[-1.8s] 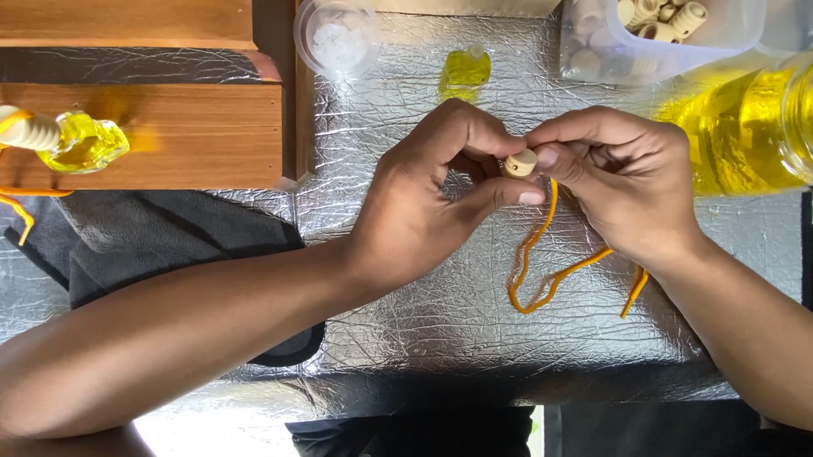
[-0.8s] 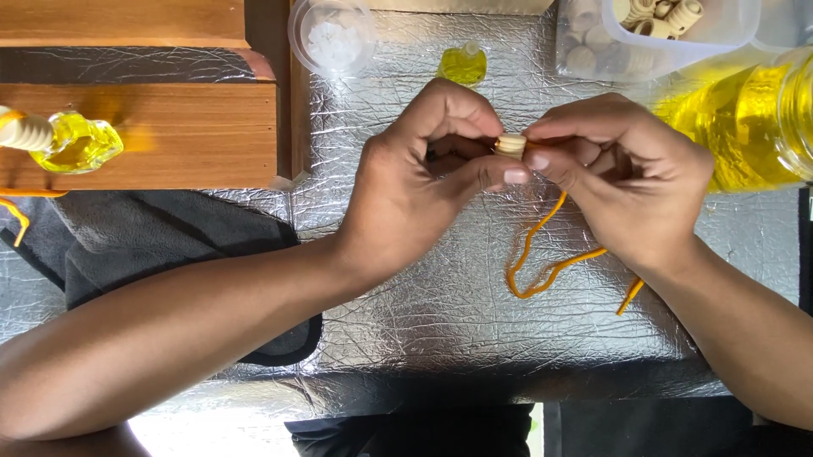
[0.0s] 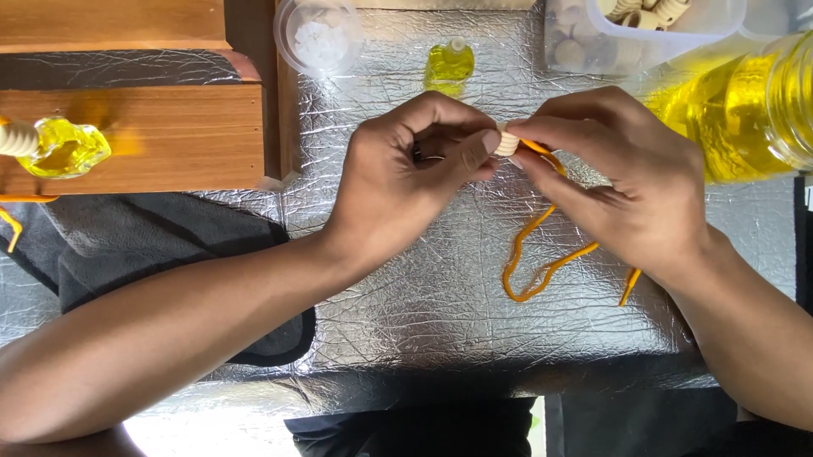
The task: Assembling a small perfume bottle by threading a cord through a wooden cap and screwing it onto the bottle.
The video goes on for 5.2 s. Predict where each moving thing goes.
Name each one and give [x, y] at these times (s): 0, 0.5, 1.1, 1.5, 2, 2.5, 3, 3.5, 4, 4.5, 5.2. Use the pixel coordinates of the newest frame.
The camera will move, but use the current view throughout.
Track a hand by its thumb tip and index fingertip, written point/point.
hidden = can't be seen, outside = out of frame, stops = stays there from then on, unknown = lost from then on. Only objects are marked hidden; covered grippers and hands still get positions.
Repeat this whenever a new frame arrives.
ribbed wooden cap: [506, 143] [510, 147] [520, 144] [507, 151] [515, 149] [517, 150] [542, 129] [563, 119] [576, 109] [522, 163] [519, 161]
orange cord: [516, 254] [514, 251] [521, 226] [519, 231] [532, 212] [540, 207] [514, 145] [530, 130] [538, 140] [478, 221] [477, 202]
left hand: [496, 152]/[494, 137] [477, 140]/[469, 136] [466, 122]/[479, 124] [491, 153]/[493, 144] [479, 137]/[486, 147] [497, 152]/[495, 154] [494, 162]/[502, 172] [507, 168]/[497, 177] [494, 206]/[508, 208] [510, 184]/[548, 123] [500, 174]/[529, 154]
right hand: [513, 157]/[519, 126] [516, 159]/[522, 130] [526, 149]/[533, 121] [503, 174]/[514, 125] [518, 161]/[517, 124] [516, 161]/[516, 125] [538, 139]/[544, 104] [566, 123]/[566, 92] [569, 117]/[585, 85] [509, 183]/[526, 136] [519, 174]/[515, 138]

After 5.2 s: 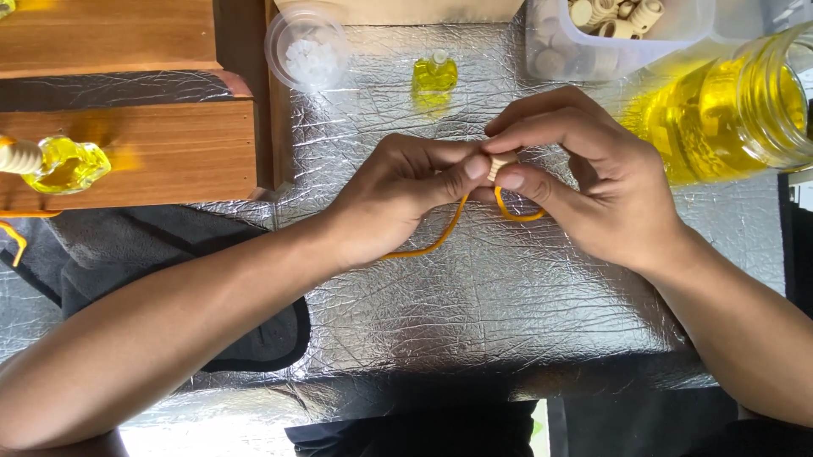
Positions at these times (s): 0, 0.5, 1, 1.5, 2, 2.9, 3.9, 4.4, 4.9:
ribbed wooden cap: [500, 165] [510, 160] [545, 116] [505, 140] [497, 146] [499, 180] [500, 177] [509, 166] [510, 159]
orange cord: [462, 206] [500, 215] [521, 193] [481, 209] [461, 215] [452, 225] [475, 245] [483, 236] [464, 230]
left hand: [482, 177]/[511, 158] [500, 208]/[520, 177] [510, 262]/[545, 251] [477, 152]/[487, 156] [473, 160]/[480, 150] [484, 168]/[502, 130] [487, 183]/[470, 153] [493, 171]/[488, 159] [495, 182]/[485, 179]
right hand: [501, 178]/[496, 143] [515, 170]/[507, 136] [549, 122]/[542, 92] [508, 152]/[520, 123] [488, 171]/[498, 125] [486, 198]/[494, 155] [498, 182]/[478, 143] [509, 174]/[506, 144] [513, 165]/[508, 128]

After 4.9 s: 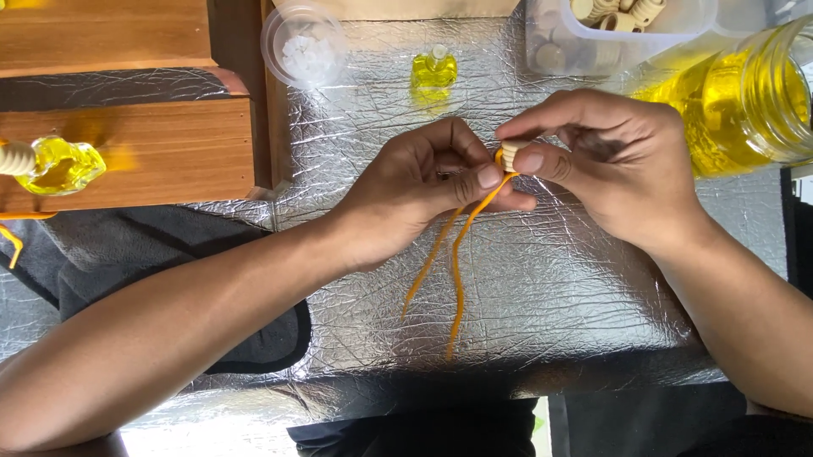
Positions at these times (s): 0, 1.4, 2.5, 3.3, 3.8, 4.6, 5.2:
ribbed wooden cap: [512, 156] [565, 86] [598, 54] [561, 93] [488, 136] [499, 139] [489, 164]
orange cord: [465, 228] [514, 193] [542, 203] [533, 215] [478, 228] [470, 231] [460, 239]
left hand: [496, 179]/[486, 176] [508, 222]/[529, 219] [533, 286]/[533, 276] [538, 280]/[544, 260] [474, 138]/[478, 138] [467, 137]/[475, 142] [459, 127]/[471, 125]
right hand: [515, 162]/[509, 125] [568, 80]/[592, 66] [610, 47]/[611, 38] [563, 89]/[562, 72] [503, 143]/[492, 111] [498, 148]/[496, 114] [482, 169]/[486, 133]

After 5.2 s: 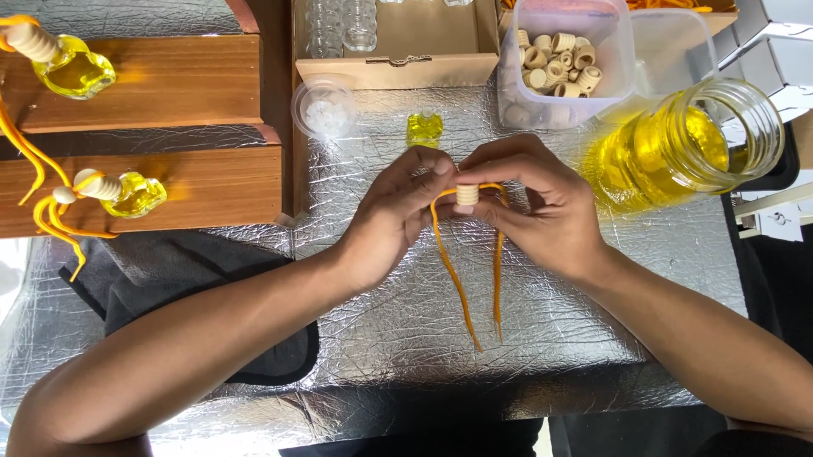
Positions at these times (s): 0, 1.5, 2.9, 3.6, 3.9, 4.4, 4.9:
ribbed wooden cap: [466, 194] [480, 173] [500, 149] [501, 152] [500, 152] [499, 155] [476, 180]
orange cord: [445, 254] [466, 243] [494, 231] [493, 233] [492, 232] [504, 233] [493, 247]
left hand: [442, 166]/[453, 166] [469, 209]/[461, 205] [490, 300]/[496, 294] [487, 304]/[496, 298] [488, 304]/[496, 298] [492, 236]/[461, 213] [466, 192]/[459, 187]
right hand: [462, 198]/[462, 170] [485, 183]/[474, 155] [502, 156]/[509, 139] [501, 160]/[509, 141] [502, 159]/[508, 142] [499, 164]/[506, 144] [479, 193]/[479, 166]

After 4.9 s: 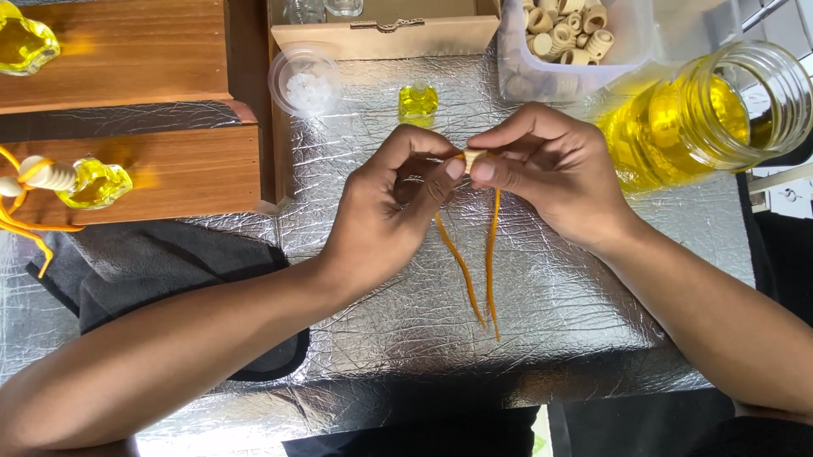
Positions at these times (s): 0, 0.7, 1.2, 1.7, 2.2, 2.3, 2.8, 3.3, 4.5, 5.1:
ribbed wooden cap: [473, 161] [469, 163] [472, 197] [473, 199] [498, 158] [498, 154] [515, 123] [536, 100] [541, 86] [566, 68]
orange cord: [492, 235] [491, 236] [442, 259] [447, 264] [456, 232] [464, 238] [501, 212] [511, 215] [512, 206] [518, 207]
left hand: [461, 175]/[453, 169] [455, 174]/[453, 165] [453, 174]/[459, 185] [462, 196]/[438, 188] [470, 205]/[466, 190] [477, 210]/[473, 192] [497, 258]/[514, 260] [494, 305]/[514, 291] [495, 319]/[506, 312] [499, 326]/[492, 330]
right hand: [476, 176]/[476, 145] [477, 176]/[476, 148] [475, 216]/[480, 179] [476, 215]/[481, 182] [503, 168]/[510, 144] [503, 163]/[512, 136] [514, 136]/[530, 110] [539, 107]/[551, 90] [546, 90]/[555, 72] [575, 75]/[581, 57]

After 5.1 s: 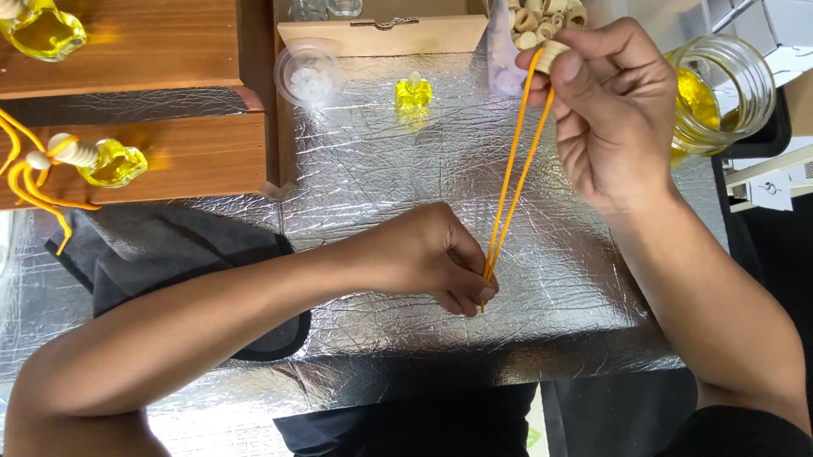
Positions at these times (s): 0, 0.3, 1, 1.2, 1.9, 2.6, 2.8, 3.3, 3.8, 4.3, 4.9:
ribbed wooden cap: [551, 56] [550, 48] [542, 60] [539, 60] [527, 74] [538, 75] [497, 124] [463, 141] [463, 143] [462, 144] [456, 192]
orange cord: [511, 184] [512, 182] [509, 189] [509, 187] [504, 196] [492, 164] [472, 191] [468, 209] [468, 210] [469, 211] [445, 228]
left hand: [494, 298]/[488, 303] [496, 296]/[495, 297] [495, 304]/[487, 307] [496, 306]/[482, 309] [493, 315]/[473, 323] [499, 217]/[504, 210] [451, 150]/[453, 146] [449, 139]/[452, 132] [446, 140]/[452, 135] [443, 143]/[448, 136] [436, 131]/[451, 129]
right hand: [560, 62]/[565, 46] [558, 54]/[563, 37] [554, 61]/[560, 47] [556, 58]/[566, 52] [539, 66]/[537, 65] [551, 73]/[546, 59] [506, 123]/[501, 114] [469, 137]/[468, 133] [471, 137]/[470, 131] [473, 138]/[470, 132] [464, 190]/[459, 174]

